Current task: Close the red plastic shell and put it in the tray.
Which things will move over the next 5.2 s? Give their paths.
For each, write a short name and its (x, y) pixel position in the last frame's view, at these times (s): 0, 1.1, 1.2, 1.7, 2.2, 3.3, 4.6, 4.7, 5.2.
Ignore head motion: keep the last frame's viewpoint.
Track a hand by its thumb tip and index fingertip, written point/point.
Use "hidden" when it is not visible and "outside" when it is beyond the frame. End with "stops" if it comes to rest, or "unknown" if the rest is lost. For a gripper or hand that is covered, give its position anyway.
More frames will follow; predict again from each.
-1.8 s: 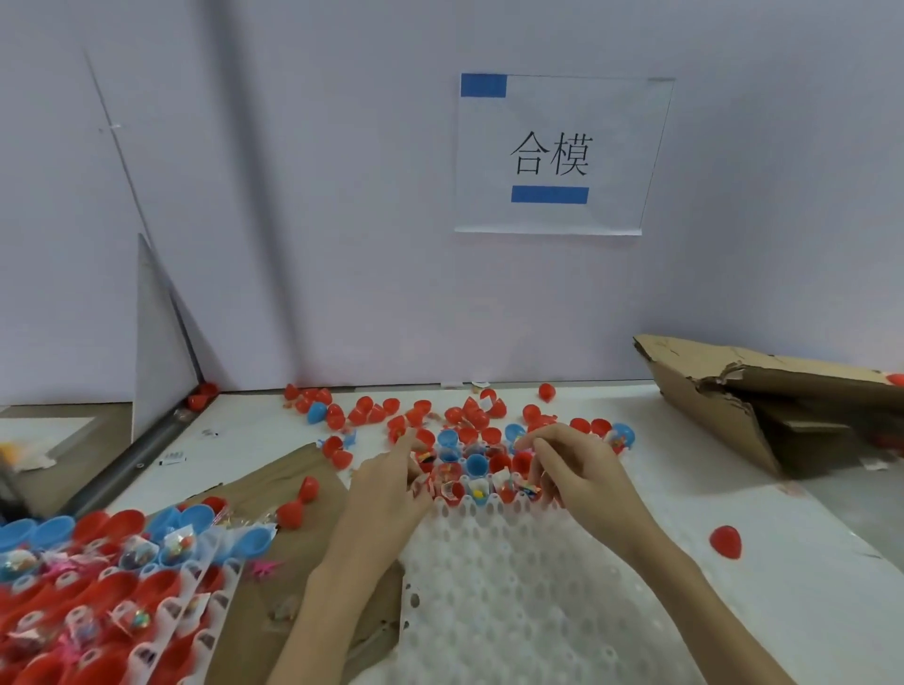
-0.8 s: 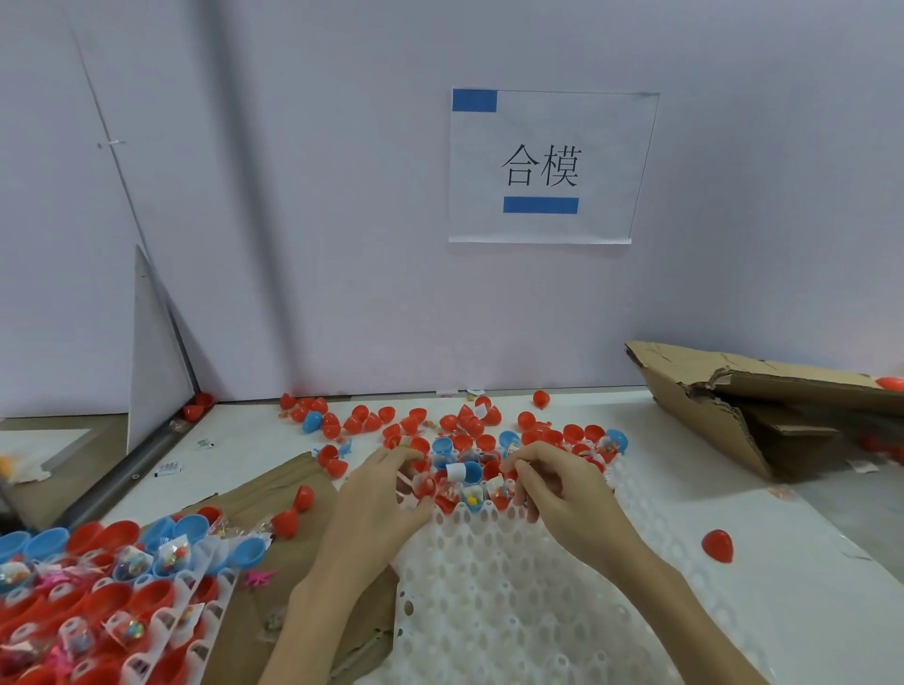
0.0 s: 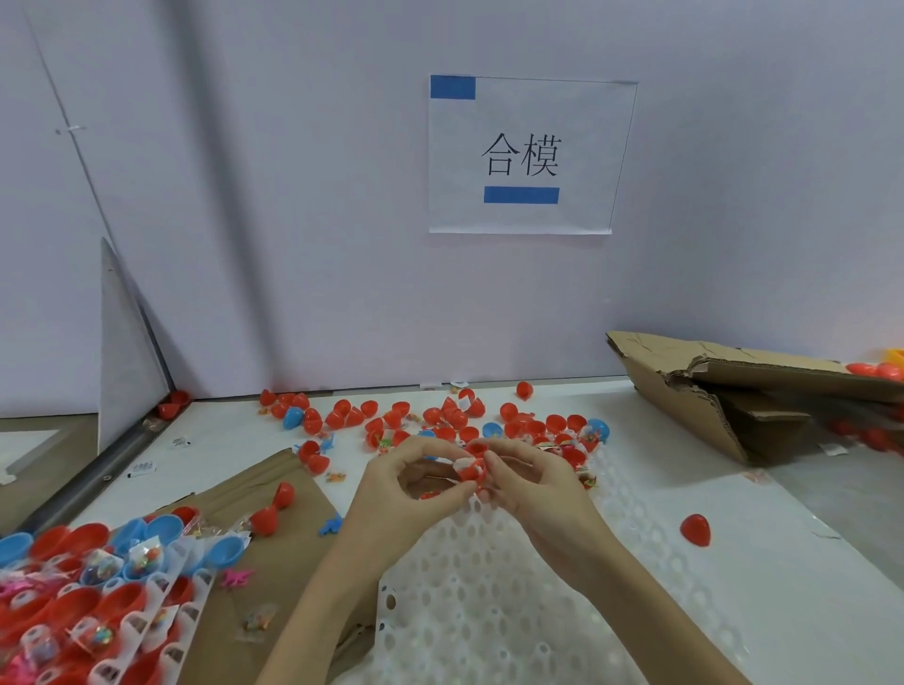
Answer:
left hand: (475, 480)/(473, 452) (465, 459)/(467, 444) (465, 461)/(465, 442) (462, 458)/(462, 429) (460, 458)/(464, 440) (464, 462)/(462, 425) (474, 466)/(464, 434) (479, 464)/(469, 435) (481, 464)/(471, 436)
right hand: (486, 452)/(473, 439) (480, 455)/(475, 431) (478, 459)/(474, 427) (477, 463)/(477, 431) (473, 473)/(473, 434) (478, 468)/(478, 428) (468, 480)/(474, 425) (475, 481)/(487, 429) (473, 478)/(482, 416)

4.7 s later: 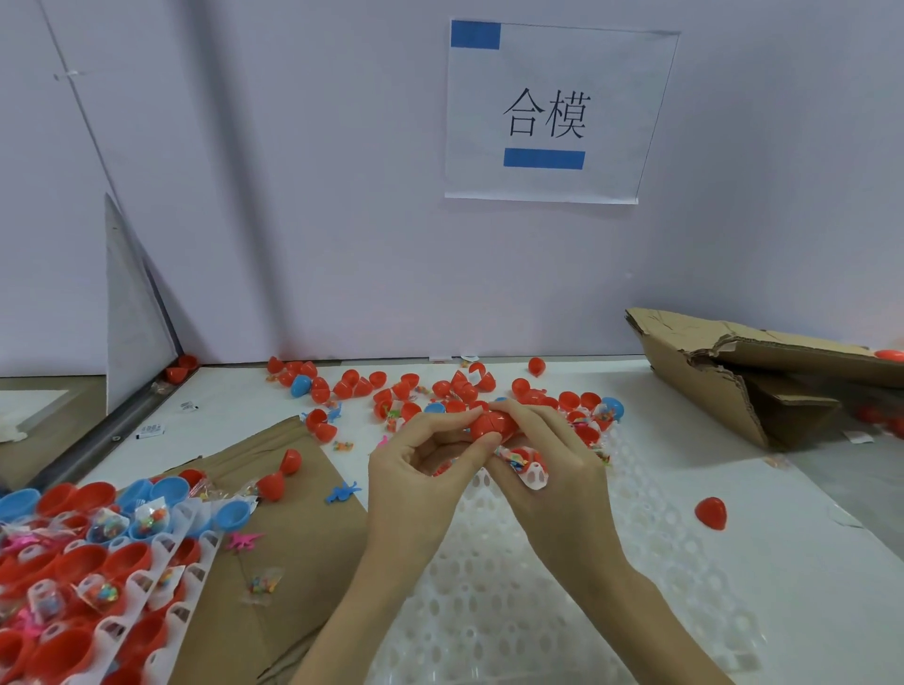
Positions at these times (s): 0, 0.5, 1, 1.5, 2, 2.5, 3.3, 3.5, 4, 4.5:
red plastic egg shell: (492, 424) (496, 427) (485, 432) (489, 431) (488, 436) (490, 432) (498, 441) (501, 440) (508, 420) (495, 416)
left hand: (492, 437)/(483, 408) (495, 438)/(485, 409) (478, 427)/(480, 415) (488, 444)/(488, 404) (492, 456)/(488, 413) (484, 456)/(480, 413) (471, 461)/(477, 414) (475, 460)/(483, 412) (487, 442)/(489, 408) (500, 433)/(482, 408)
right hand: (487, 455)/(502, 402) (485, 452)/(496, 388) (504, 426)/(494, 405) (513, 420)/(503, 402) (502, 431)/(498, 413) (480, 448)/(490, 411) (476, 457)/(487, 417) (479, 454)/(491, 417) (498, 439)/(505, 393) (499, 444)/(492, 393)

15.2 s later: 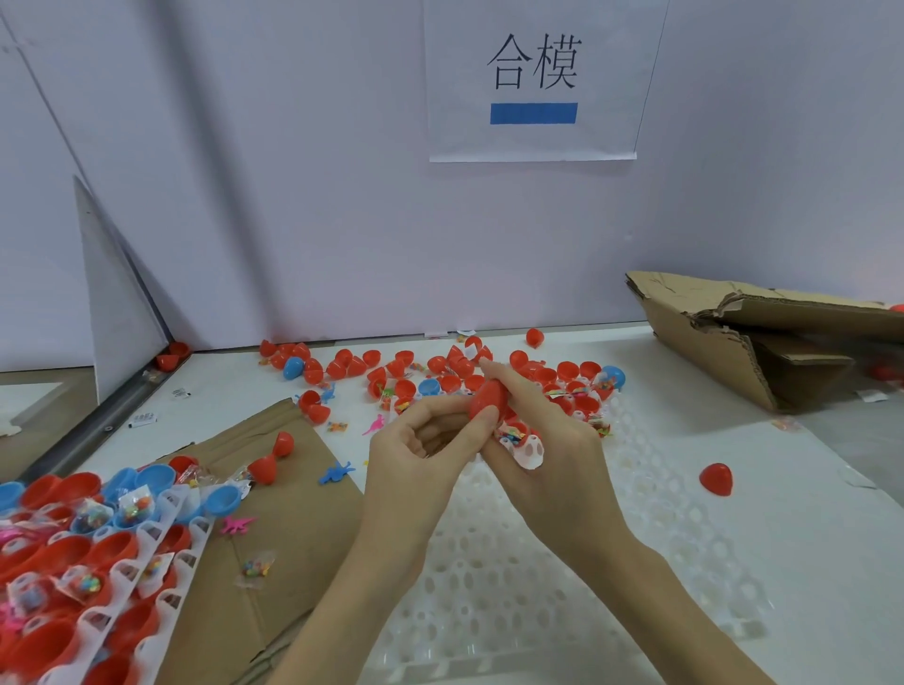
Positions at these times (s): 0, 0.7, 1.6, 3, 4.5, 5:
left hand: (491, 410)/(485, 393) (484, 434)/(473, 396) (498, 438)/(476, 380) (442, 438)/(429, 410) (452, 416)/(451, 405) (469, 445)/(471, 426)
right hand: (472, 430)/(488, 360) (472, 418)/(477, 409) (515, 365)/(508, 357) (526, 401)/(506, 400) (504, 412)/(487, 398) (493, 408)/(492, 393)

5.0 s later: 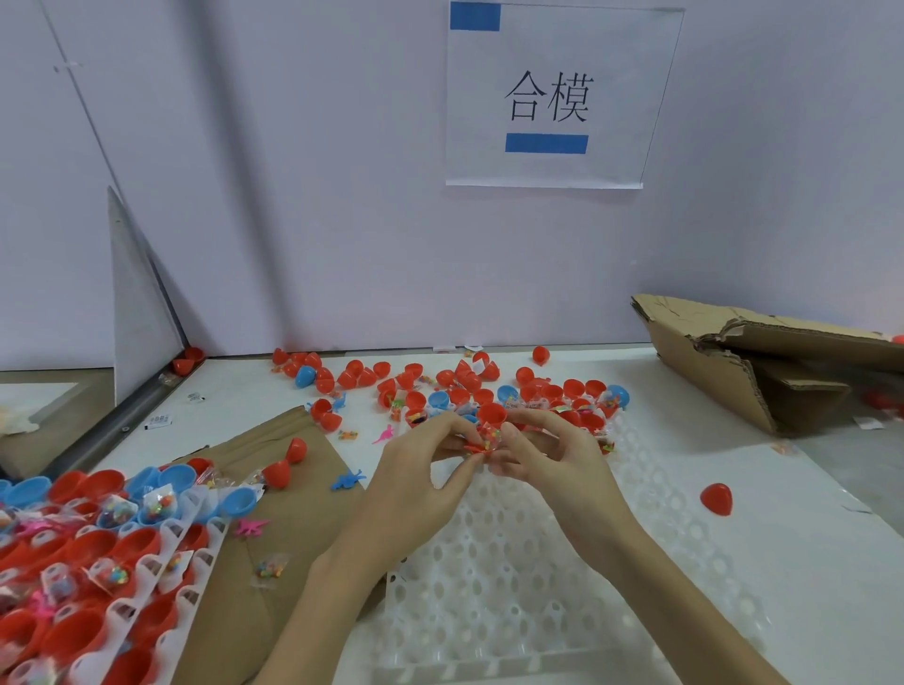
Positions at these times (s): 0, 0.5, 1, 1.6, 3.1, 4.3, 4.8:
red plastic egg shell: (486, 431) (405, 415) (426, 422) (474, 428) (482, 437) (494, 431) (481, 439)
small white paper slip: hidden (479, 411) (465, 409) (479, 429) (477, 446) hidden hidden
left hand: (480, 456)/(482, 438) (416, 420)/(407, 421) (441, 435)/(429, 431) (483, 450)/(475, 436) (499, 457)/(485, 435) (478, 434)/(482, 417) (476, 436)/(474, 424)
right hand: (504, 421)/(502, 407) (492, 402)/(479, 393) (480, 407)/(471, 399) (487, 425)/(487, 418) (493, 440)/(480, 432) (500, 420)/(500, 403) (490, 426)/(490, 409)

